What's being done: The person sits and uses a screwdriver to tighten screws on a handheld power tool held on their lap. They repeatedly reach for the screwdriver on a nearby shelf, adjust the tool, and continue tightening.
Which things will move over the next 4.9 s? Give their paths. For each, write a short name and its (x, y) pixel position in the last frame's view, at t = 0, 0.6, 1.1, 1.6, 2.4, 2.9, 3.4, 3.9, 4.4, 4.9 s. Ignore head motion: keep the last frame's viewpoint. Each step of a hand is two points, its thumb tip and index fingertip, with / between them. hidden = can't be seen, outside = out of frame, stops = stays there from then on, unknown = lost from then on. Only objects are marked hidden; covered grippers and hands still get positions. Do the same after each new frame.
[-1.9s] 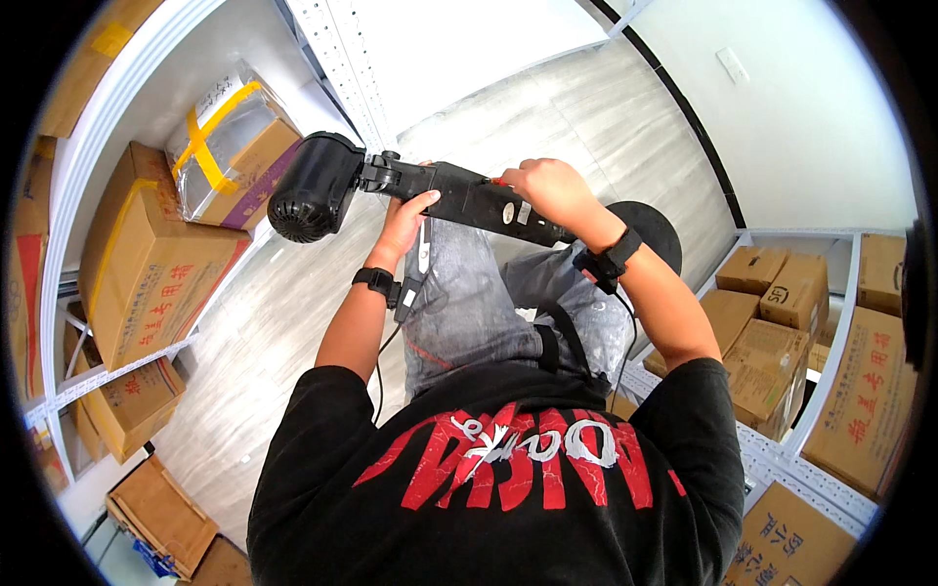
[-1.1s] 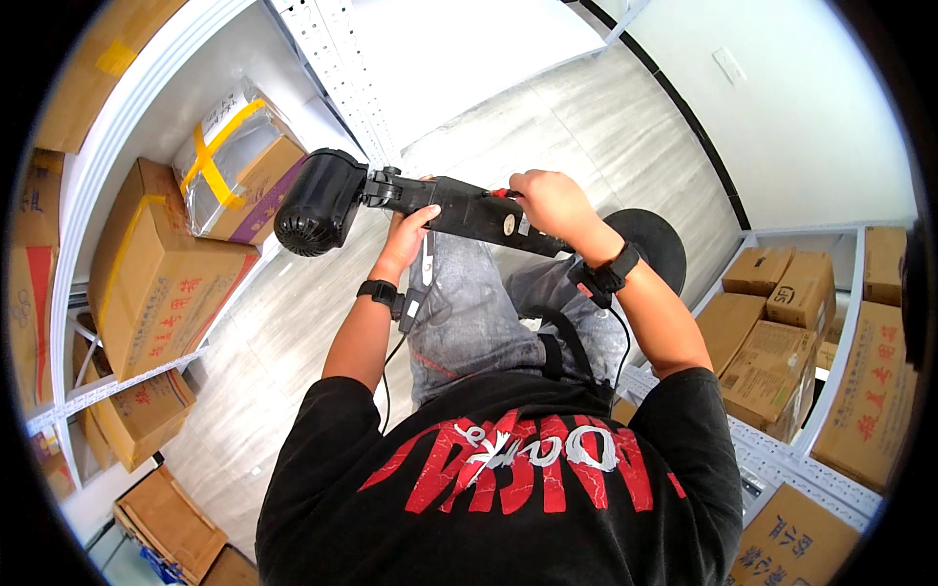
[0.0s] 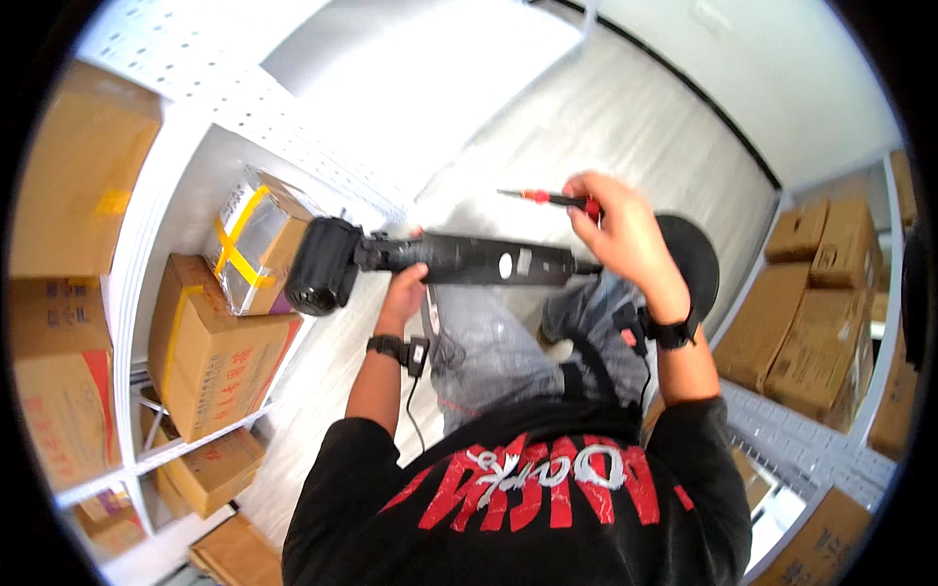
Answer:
red and black screwdriver: (555, 199) (434, 35) outside outside outside outside outside (469, 49) (511, 268) (519, 281)
small metal screw: hidden hidden hidden hidden hidden hidden hidden (374, 54) (453, 260) (468, 281)
left hand: (424, 269)/(421, 235) (441, 257)/(433, 236) (443, 261)/(432, 240) (443, 261)/(432, 239) (440, 260)/(430, 239) (441, 259)/(431, 238) (441, 259)/(430, 239) (434, 255)/(430, 233) (424, 251)/(431, 240) (415, 255)/(426, 245)
right hand: (577, 210)/(573, 192) (460, 50)/(452, 45) outside outside outside outside outside (522, 77)/(509, 56) (543, 285)/(534, 271) (541, 292)/(534, 283)

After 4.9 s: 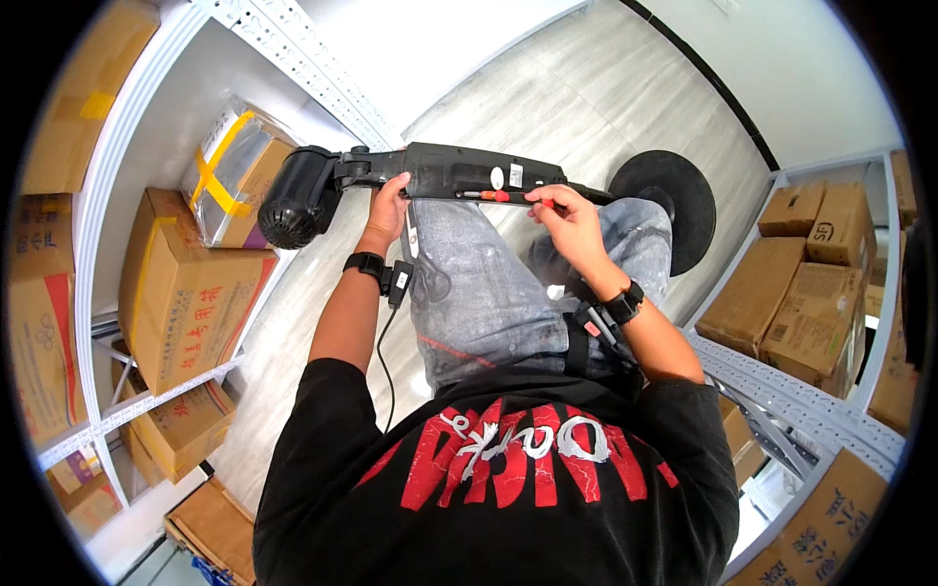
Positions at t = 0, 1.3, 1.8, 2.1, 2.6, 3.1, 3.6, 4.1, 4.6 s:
red and black screwdriver: (513, 196) (519, 194) (512, 194) (501, 197) (482, 194) stops
right hand: (537, 210)/(529, 198) (543, 197)/(537, 191) (539, 204)/(531, 197) (524, 214)/(516, 200) (504, 210)/(497, 202) (495, 211)/(501, 200) (495, 204)/(507, 205) (483, 199)/(505, 190) (482, 199)/(498, 183)

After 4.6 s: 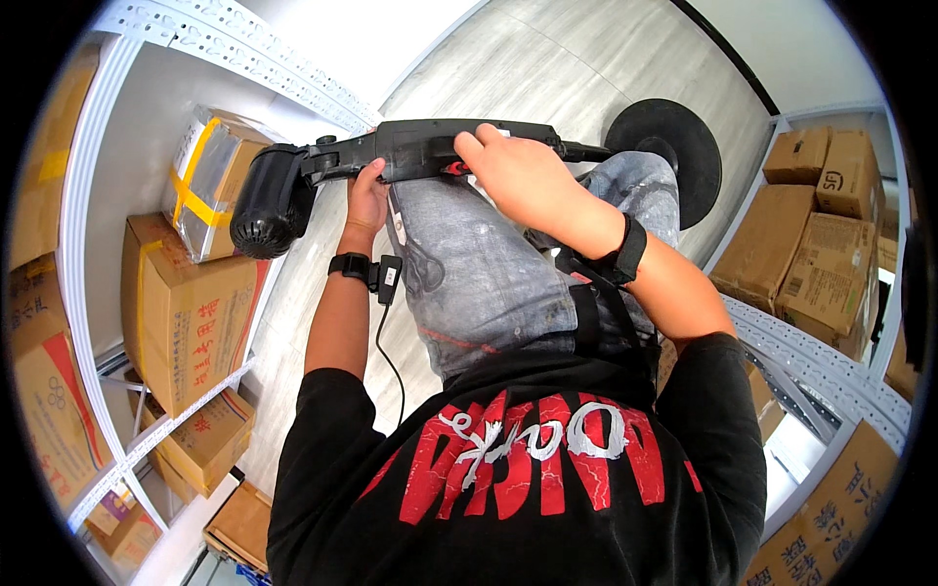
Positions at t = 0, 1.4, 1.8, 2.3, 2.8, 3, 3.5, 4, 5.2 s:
right hand: (464, 175)/(481, 154) (466, 175)/(483, 151) (462, 178)/(478, 156) (468, 180)/(482, 162) (472, 178)/(472, 166) (477, 173)/(480, 160) (477, 177)/(475, 171) (477, 180)/(471, 172) (474, 176)/(477, 166)

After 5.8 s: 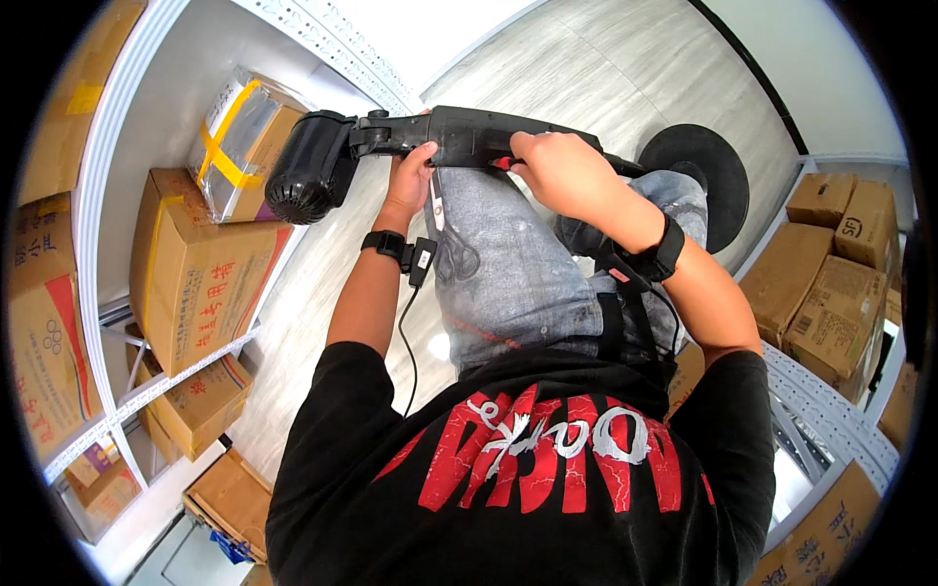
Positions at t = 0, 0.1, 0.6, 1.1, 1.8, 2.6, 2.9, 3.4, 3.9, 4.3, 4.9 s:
left hand: (430, 143)/(429, 120) (429, 143)/(434, 125) (425, 120)/(432, 116) (428, 122)/(422, 116) (433, 126)/(428, 121) (437, 129)/(434, 119) (431, 130)/(425, 119) (415, 135)/(421, 128) (402, 136)/(420, 129) (406, 135)/(422, 128) (425, 137)/(423, 125)
right hand: (523, 169)/(527, 160) (529, 170)/(531, 159) (520, 161)/(532, 154) (536, 167)/(534, 159) (534, 175)/(537, 166) (536, 184)/(530, 176) (509, 181)/(528, 172) (539, 194)/(522, 180) (509, 181)/(513, 175) (526, 182)/(530, 176) (525, 182)/(529, 179)

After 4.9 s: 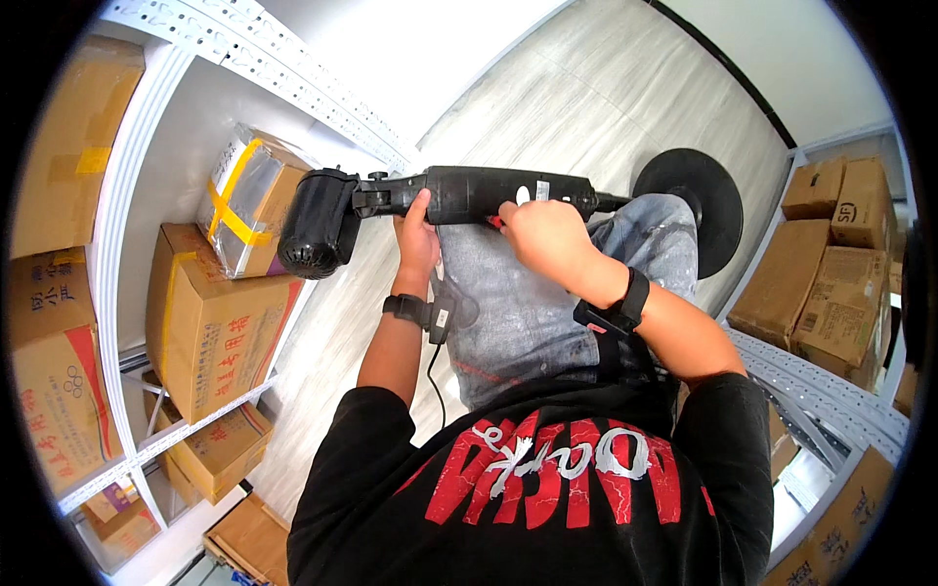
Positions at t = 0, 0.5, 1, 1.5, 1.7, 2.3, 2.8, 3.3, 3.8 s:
black pedestal fan body with round base: (482, 193) (491, 190) (498, 185) (500, 183) (496, 182) (486, 180) (485, 181) (492, 179) (494, 188)
red and black screwdriver: (497, 221) (501, 217) (517, 202) outside hidden outside outside hidden (607, 111)
left hand: (423, 192)/(420, 179) (434, 192)/(432, 181) (444, 185)/(438, 176) (447, 183)/(444, 174) (448, 184)/(443, 173) (445, 185)/(436, 169) (444, 186)/(437, 171) (444, 184)/(439, 172) (430, 188)/(433, 176)
right hand: (517, 230)/(521, 226) (521, 227)/(519, 221) (539, 203)/(540, 189) outside unknown

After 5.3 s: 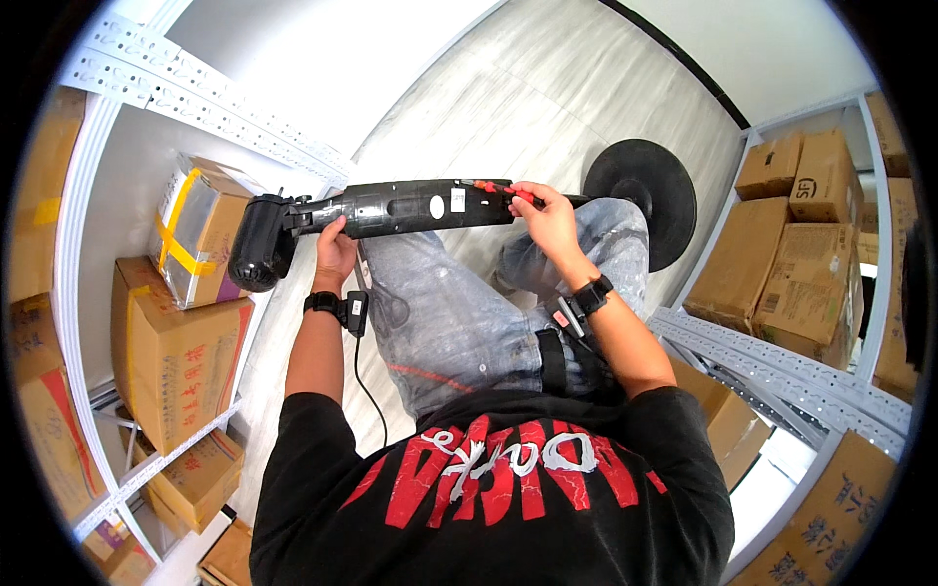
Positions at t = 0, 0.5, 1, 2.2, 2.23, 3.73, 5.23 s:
red and black screwdriver: (503, 189) (509, 196) (495, 197) (483, 189) (483, 189) (481, 198) (456, 212)
small metal screw: (457, 180) (464, 183) (458, 184) hidden hidden hidden (383, 223)
right hand: (514, 200)/(513, 188) (522, 205)/(519, 195) (515, 213)/(506, 202) (495, 198)/(491, 185) (494, 200)/(491, 187) (501, 214)/(489, 204) (486, 222)/(475, 202)

